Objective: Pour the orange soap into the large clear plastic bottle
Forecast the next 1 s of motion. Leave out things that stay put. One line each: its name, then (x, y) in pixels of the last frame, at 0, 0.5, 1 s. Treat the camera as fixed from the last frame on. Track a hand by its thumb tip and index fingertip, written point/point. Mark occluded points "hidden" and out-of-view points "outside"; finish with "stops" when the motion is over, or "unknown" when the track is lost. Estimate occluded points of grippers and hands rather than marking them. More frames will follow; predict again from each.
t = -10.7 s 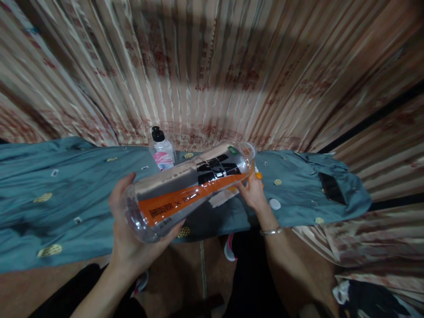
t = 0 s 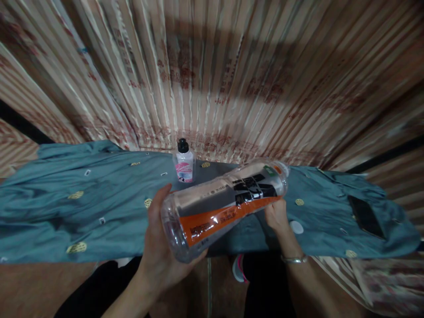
left hand: (203, 233)/(167, 190) (204, 228)/(172, 181) (200, 226)/(171, 178)

